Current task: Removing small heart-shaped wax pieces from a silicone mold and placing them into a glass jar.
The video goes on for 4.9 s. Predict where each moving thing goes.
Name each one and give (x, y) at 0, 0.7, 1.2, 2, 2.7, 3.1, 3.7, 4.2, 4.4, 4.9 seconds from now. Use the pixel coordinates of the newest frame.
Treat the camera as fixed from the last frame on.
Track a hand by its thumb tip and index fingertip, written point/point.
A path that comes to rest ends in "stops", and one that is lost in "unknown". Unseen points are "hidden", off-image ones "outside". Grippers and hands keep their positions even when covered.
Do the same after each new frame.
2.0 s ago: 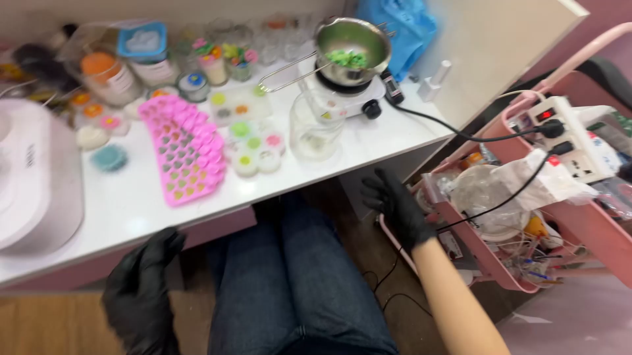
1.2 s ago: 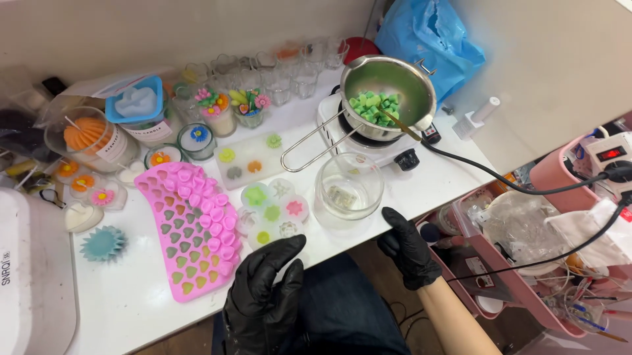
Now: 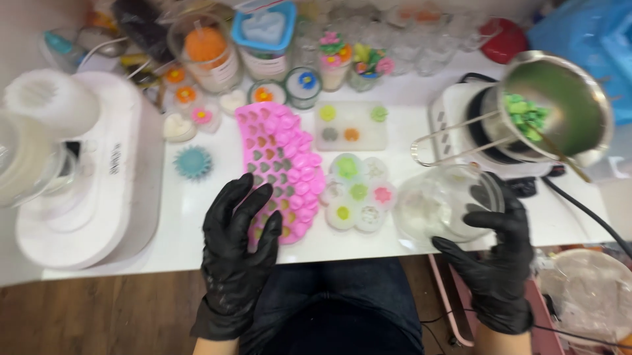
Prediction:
pink silicone heart mold: (280, 170) (276, 173) (263, 180) (233, 133) (217, 107) (253, 89) (114, 165) (153, 244) (276, 179) (306, 201)
clear glass jar: (449, 205) (454, 202) (445, 214) (306, 240) (233, 150) stops
left hand: (275, 218)/(264, 187) (268, 176)/(253, 179) (228, 170)/(238, 148) (173, 117)/(193, 90) (194, 125)/(194, 86) (224, 123)/(233, 91) (77, 198)/(151, 114) (105, 278)/(71, 164) (193, 236)/(33, 161) (228, 221)/(250, 166)
right hand: (432, 239)/(468, 215) (455, 238)/(489, 207) (452, 257)/(474, 228) (351, 259)/(361, 234) (356, 181)/(356, 145) (317, 175)/(313, 131) (262, 243)/(251, 170) (305, 214)/(296, 165) (352, 189)/(351, 149) (371, 164)/(358, 132)

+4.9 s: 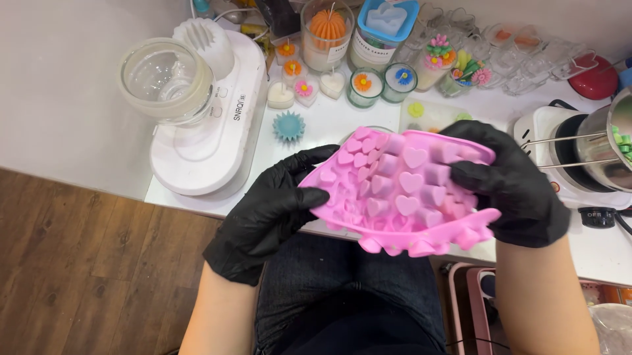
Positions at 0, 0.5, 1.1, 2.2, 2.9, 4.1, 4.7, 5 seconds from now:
pink silicone heart mold: (400, 192) (373, 172) (358, 197) (358, 195) (346, 186) (348, 159) (360, 157) (358, 173)
left hand: (322, 194)/(338, 151) (303, 177)/(307, 149) (319, 177)/(321, 152) (328, 172)/(332, 142) (299, 152)/(307, 126) (292, 114)/(303, 77) (316, 136)/(318, 99) (342, 155)/(336, 115)
right hand: (456, 174)/(444, 142) (429, 148)/(417, 127) (384, 154)/(389, 153) (378, 160)/(392, 142) (385, 175)/(380, 147) (417, 168)/(393, 117) (397, 155)/(392, 104) (368, 154)/(380, 98)

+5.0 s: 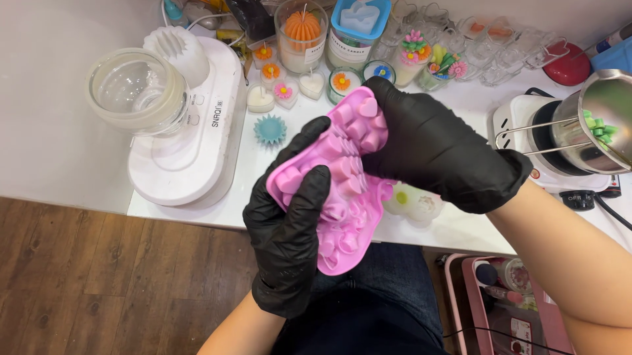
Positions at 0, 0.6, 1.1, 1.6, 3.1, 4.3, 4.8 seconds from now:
pink silicone heart mold: (341, 182) (352, 170) (351, 183) (363, 184) (337, 176) (352, 194) (363, 200)
left hand: (320, 169)/(313, 127) (311, 175)/(302, 139) (329, 187)/(319, 147) (342, 196)/(331, 159) (276, 132)/(305, 100) (305, 164)/(311, 136) (319, 166)/(326, 142)
right hand: (351, 161)/(359, 104) (376, 167)/(367, 108) (361, 167)/(358, 120) (366, 166)/(367, 113) (372, 152)/(361, 130) (364, 152)/(374, 134) (351, 157)/(373, 143)

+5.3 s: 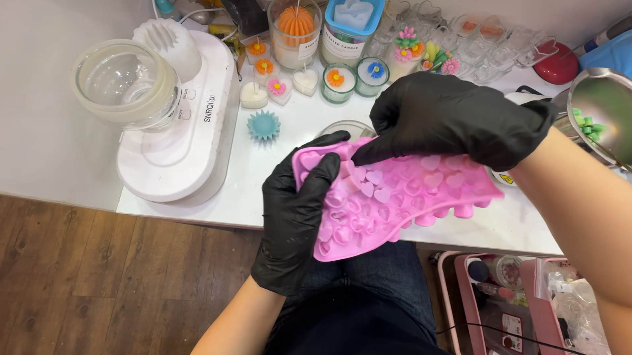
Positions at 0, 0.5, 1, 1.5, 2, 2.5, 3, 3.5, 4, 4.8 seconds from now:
pink silicone heart mold: (380, 192) (376, 196) (384, 177) (359, 189) (370, 164) (359, 163) (367, 142) (355, 150) (374, 147) (349, 164)
left hand: (332, 158)/(337, 138) (331, 158)/(335, 136) (314, 145)/(319, 125) (328, 146)/(333, 125) (308, 123)/(313, 107) (315, 110)/(324, 91) (315, 96)/(320, 80) (315, 106)/(318, 87) (320, 111)/(325, 92) (327, 125)/(334, 114)
right hand: (356, 163)/(395, 139) (358, 156)/(391, 136) (380, 145)/(405, 129) (359, 158)/(381, 135) (376, 155)/(374, 140) (362, 150)/(377, 114) (381, 158)/(366, 137) (354, 153)/(351, 111) (374, 150)/(362, 123) (351, 164)/(368, 121)

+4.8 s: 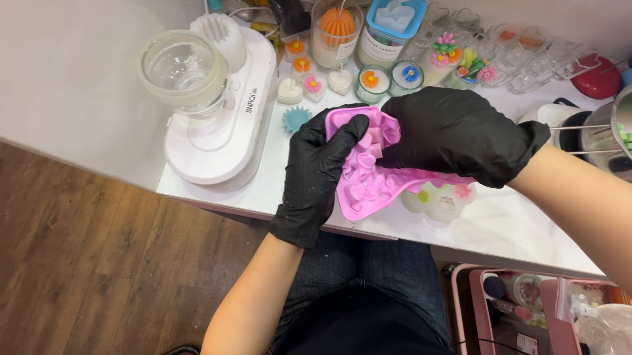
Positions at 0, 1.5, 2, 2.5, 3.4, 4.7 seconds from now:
pink silicone heart mold: (377, 166) (408, 156) (410, 157) (418, 176) (444, 155) (432, 173)
left hand: (361, 125)/(368, 115) (357, 117)/(355, 101) (356, 123)/(355, 101) (327, 120)/(342, 111) (397, 155)/(406, 147) (382, 148)/(398, 139)
right hand: (378, 166)/(398, 126) (412, 137)/(399, 123) (414, 131)/(414, 101) (504, 164)/(474, 141) (537, 160)/(520, 167) (518, 153)/(500, 143)

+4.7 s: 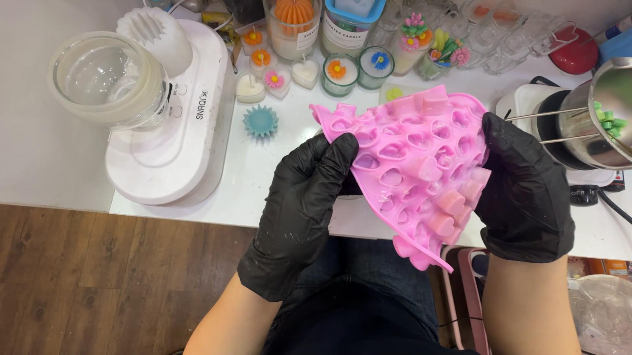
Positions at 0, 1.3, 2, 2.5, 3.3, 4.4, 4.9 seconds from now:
pink silicone heart mold: (410, 168) (408, 160) (450, 176) outside outside outside outside
left hand: (349, 150)/(367, 136) (352, 148)/(375, 128) (435, 153)/(434, 139) outside outside outside outside
right hand: (502, 136)/(483, 126) (488, 139)/(458, 124) (535, 197)/(521, 180) outside outside outside outside

